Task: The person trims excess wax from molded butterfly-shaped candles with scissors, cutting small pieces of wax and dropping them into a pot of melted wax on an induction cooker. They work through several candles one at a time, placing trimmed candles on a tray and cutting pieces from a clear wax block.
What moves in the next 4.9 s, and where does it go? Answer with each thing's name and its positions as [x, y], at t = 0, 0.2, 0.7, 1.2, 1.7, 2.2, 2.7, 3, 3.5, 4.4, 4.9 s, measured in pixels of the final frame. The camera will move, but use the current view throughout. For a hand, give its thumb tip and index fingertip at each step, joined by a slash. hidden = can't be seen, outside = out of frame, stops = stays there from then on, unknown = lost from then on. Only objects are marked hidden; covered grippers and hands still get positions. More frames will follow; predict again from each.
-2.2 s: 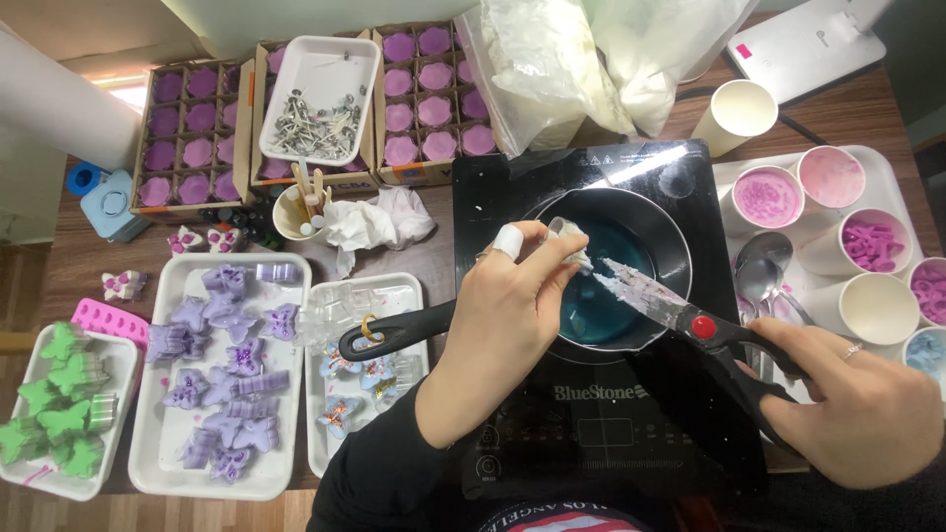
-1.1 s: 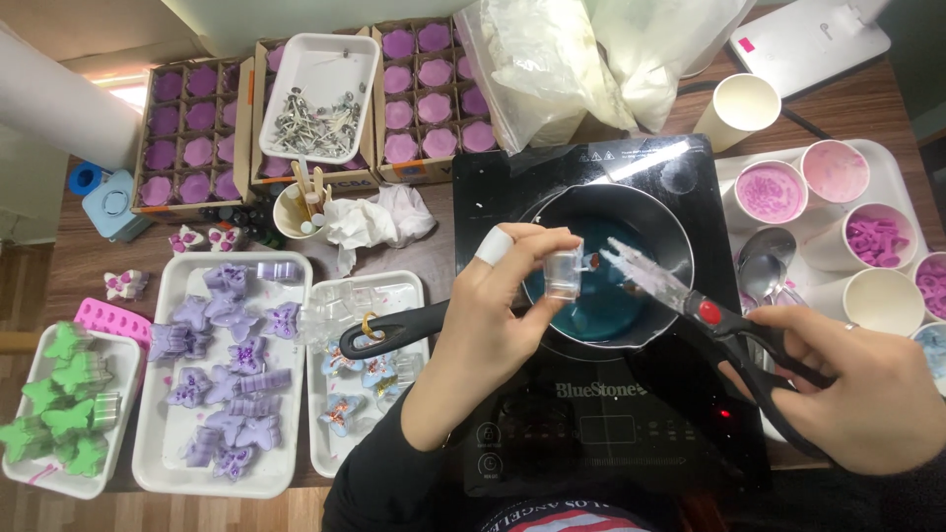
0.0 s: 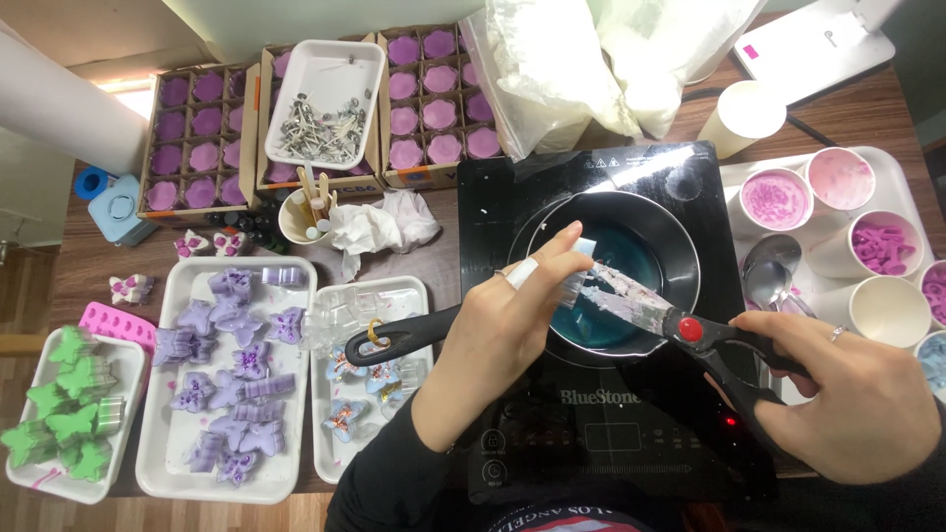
black scissors with red pivot: [690, 330] [689, 329] [680, 320] [671, 312] [665, 312] [672, 307] [674, 310] [679, 313] [689, 318] [708, 313] [706, 318]
clear butterfly mold with pale blue wax: [576, 270] [577, 272] [578, 273] [573, 261] [575, 258] [588, 250] [591, 245] [588, 258] [595, 269] [577, 253] [564, 262]
left hand: [562, 289]/[578, 255] [570, 287]/[581, 263] [555, 288]/[582, 258] [577, 279]/[576, 234] [563, 280]/[575, 237] [574, 264]/[588, 231] [562, 265]/[592, 233] [563, 272]/[592, 243] [564, 274]/[588, 259] [578, 279]/[579, 226] [573, 294]/[557, 227]
right hand: [738, 383]/[744, 321] [737, 384]/[741, 320] [736, 365]/[730, 305] [724, 358]/[713, 297] [677, 357]/[703, 303] [675, 359]/[694, 311] [676, 364]/[704, 316] [696, 372]/[715, 315] [732, 370]/[736, 309] [759, 380]/[761, 318] [730, 377]/[746, 323]

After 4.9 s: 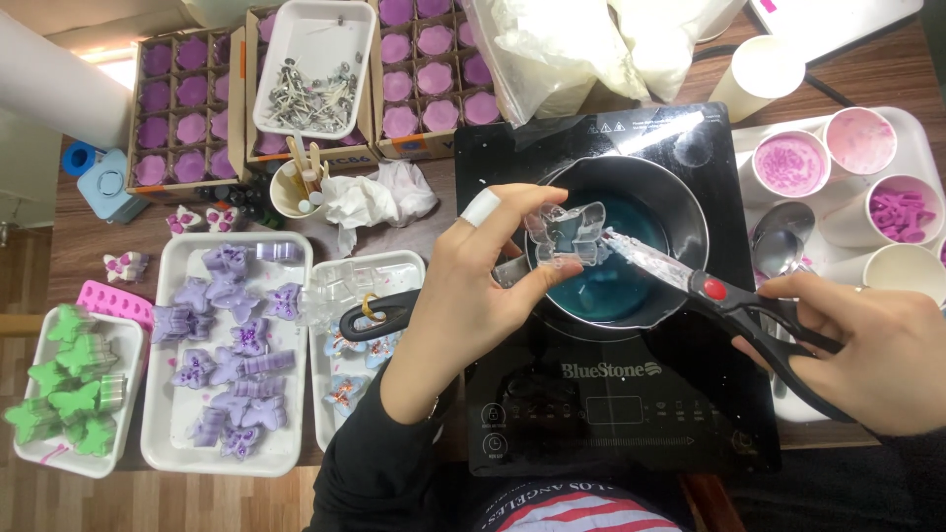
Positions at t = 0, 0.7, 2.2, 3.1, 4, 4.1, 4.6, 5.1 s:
black scissors with red pivot: [715, 291] [719, 294] [693, 306] [686, 300] [694, 307] [693, 304] [704, 277] [699, 282]
clear butterfly mold with pale blue wax: [568, 233] [546, 225] [610, 216] [615, 217] [584, 213] [585, 226] [615, 242] [612, 251]
left hand: [578, 268]/[561, 196] [569, 257]/[536, 163] [605, 212]/[618, 167] [615, 222]/[620, 170] [587, 249]/[579, 166] [578, 257]/[577, 192] [586, 264]/[628, 217] [600, 272]/[622, 221]
right hand: [739, 352]/[758, 296] [741, 363]/[763, 319] [704, 380]/[703, 330] [693, 371]/[697, 326] [701, 374]/[710, 338] [704, 374]/[713, 336] [709, 350]/[727, 314] [706, 354]/[732, 318]

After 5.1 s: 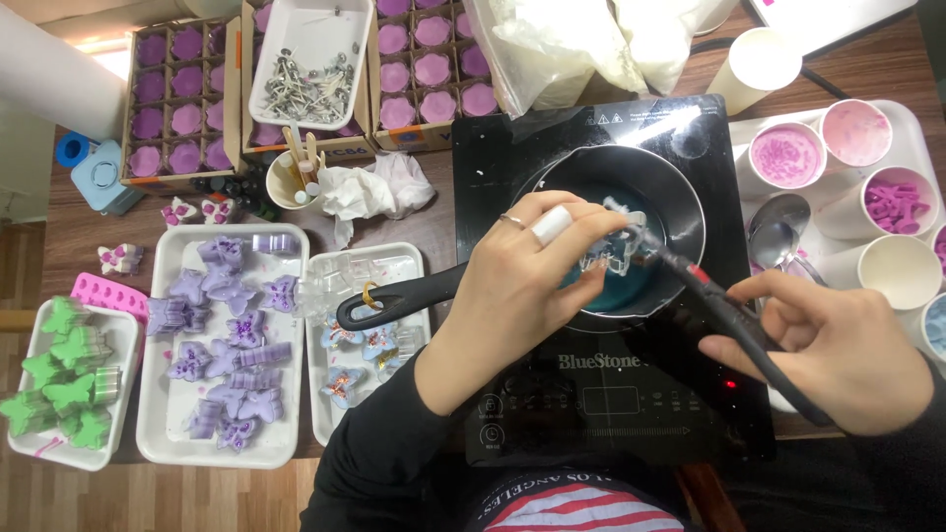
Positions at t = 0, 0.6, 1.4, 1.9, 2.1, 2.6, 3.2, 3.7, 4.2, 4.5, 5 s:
black scissors with red pivot: [698, 278] [656, 305] [554, 346] [457, 364] [441, 375] [419, 387] [415, 403] [421, 401] [457, 390] [542, 355] [663, 279]
clear butterfly mold with pale blue wax: [613, 244] [576, 276] [435, 372] [339, 426] [353, 420] [364, 413] [344, 412] stops
blue and orange butterfly candle in clear mold: [343, 386] [343, 386] [343, 386] [343, 386] [343, 386] [343, 386] [351, 381] [348, 380] [325, 373] [396, 343] [518, 261]
left hand: [601, 266]/[624, 214] [592, 305]/[562, 247] [450, 406]/[399, 355] [357, 435]/[318, 409] [372, 432]/[330, 408] [384, 431]/[337, 386] [333, 415]/[301, 381] [335, 407]/[296, 371] [308, 409]/[240, 367] [374, 385]/[299, 322] [526, 301]/[503, 223]
right hand: [704, 350]/[730, 314] [680, 371]/[641, 351] [538, 421]/[528, 366] [439, 435]/[443, 380] [426, 440]/[428, 390] [411, 457]/[414, 404] [410, 462]/[411, 409] [417, 459]/[418, 408] [445, 444]/[447, 391] [527, 418]/[529, 353] [669, 339]/[694, 281]

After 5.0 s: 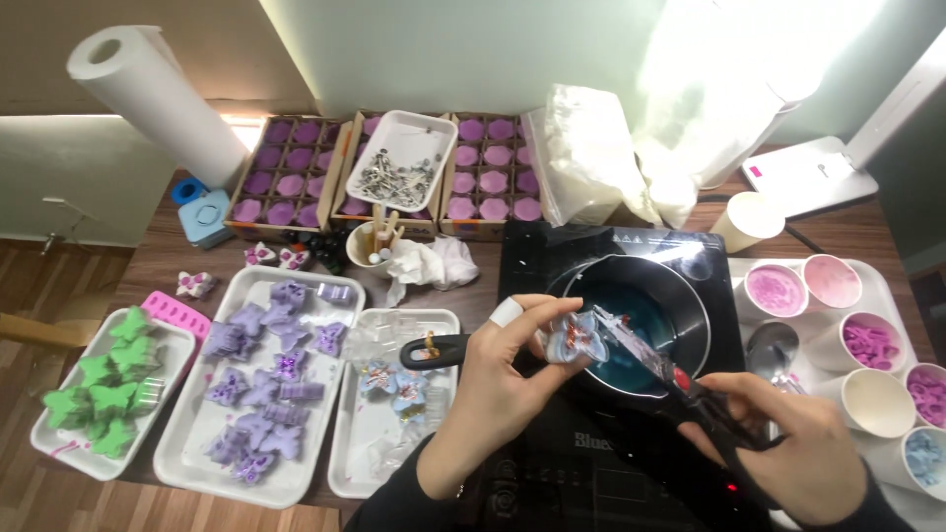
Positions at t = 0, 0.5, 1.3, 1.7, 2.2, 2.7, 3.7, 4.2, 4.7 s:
black scissors with red pivot: [681, 378] [704, 386] [716, 386] [706, 379] [696, 378] [689, 377] [689, 380] stops
blue and orange butterfly candle in clear mold: [573, 338] [589, 336] [607, 336] [606, 332] [607, 334] [606, 335] [613, 333] [613, 324] [608, 325]
left hand: [587, 365]/[578, 303] [612, 359]/[606, 299] [611, 360]/[623, 294] [601, 342]/[625, 288] [608, 353]/[636, 303] [606, 353]/[634, 305] [612, 349]/[632, 313] [618, 340]/[630, 307] [608, 342]/[621, 309]
right hand: [687, 432]/[708, 384] [764, 429]/[746, 370] [780, 432]/[757, 366] [747, 414]/[752, 364] [757, 420]/[739, 365] [740, 415]/[728, 361] [720, 420]/[718, 370] [702, 419]/[710, 371] [700, 419]/[709, 371]

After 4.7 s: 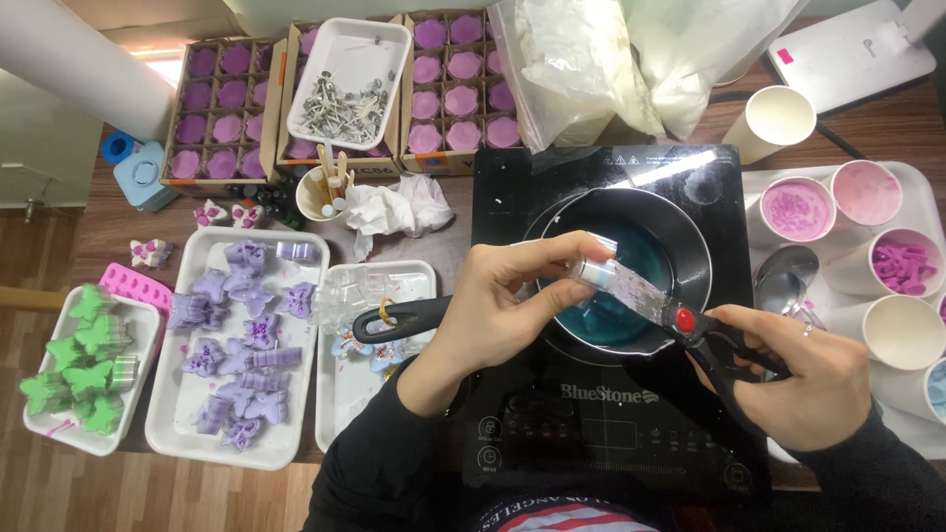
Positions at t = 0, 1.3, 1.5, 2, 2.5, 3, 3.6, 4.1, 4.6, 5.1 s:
black scissors with red pivot: [684, 321] [692, 319] [696, 322] [723, 322] [722, 315] [719, 310] [715, 315] [714, 309] [735, 314] [720, 317]
blue and orange butterfly candle in clear mold: [596, 263] [599, 254] [600, 255] [594, 246] [593, 254] [595, 258] [595, 261] [612, 250] [596, 263] [599, 266]
left hand: [589, 291]/[604, 251] [593, 281]/[603, 240] [592, 281]/[603, 245] [584, 269]/[603, 228] [584, 273]/[614, 229] [587, 274]/[610, 235] [587, 275]/[609, 247] [578, 261]/[622, 235] [589, 287]/[575, 256] [587, 288]/[585, 260]
right hand: [702, 360]/[716, 307] [692, 353]/[714, 306] [695, 357]/[716, 311] [730, 363]/[753, 311] [764, 343]/[777, 305] [749, 335]/[774, 297] [751, 342]/[770, 300] [760, 337]/[775, 295] [793, 356]/[793, 294] [767, 350]/[772, 294]

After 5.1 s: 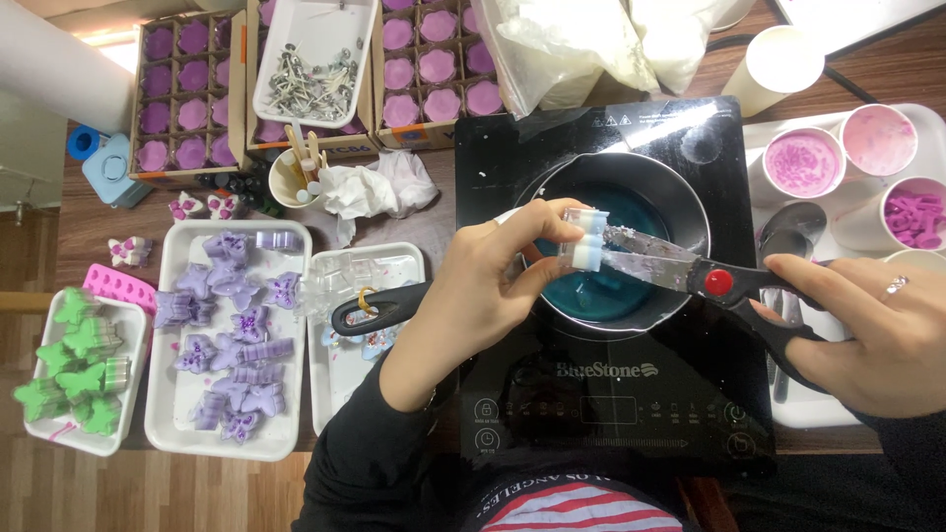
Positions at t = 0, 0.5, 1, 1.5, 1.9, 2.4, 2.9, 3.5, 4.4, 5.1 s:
black scissors with red pivot: [717, 282] [698, 277] [704, 281] [720, 274] [730, 271] [719, 283] [761, 264] [703, 288] [629, 305] [586, 345]
blue and orange butterfly candle in clear mold: [582, 239] [590, 237] [597, 231] [580, 228] [576, 229] [577, 241] [555, 238] [551, 244] [560, 337] [617, 340]
left hand: [572, 264]/[566, 234] [576, 268]/[578, 232] [587, 261]/[577, 228] [569, 245]/[574, 212] [591, 265]/[577, 225] [599, 299]/[568, 160] [582, 286]/[555, 199] [579, 295]/[568, 199] [597, 406]/[578, 289] [650, 403]/[642, 298]
right hand: [767, 314]/[772, 254] [758, 308]/[746, 253] [710, 320]/[730, 268] [760, 316]/[773, 265] [802, 310]/[804, 257] [797, 315]/[793, 262] [776, 323]/[791, 256] [713, 367]/[715, 328] [629, 383]/[608, 352] [573, 386]/[565, 353]

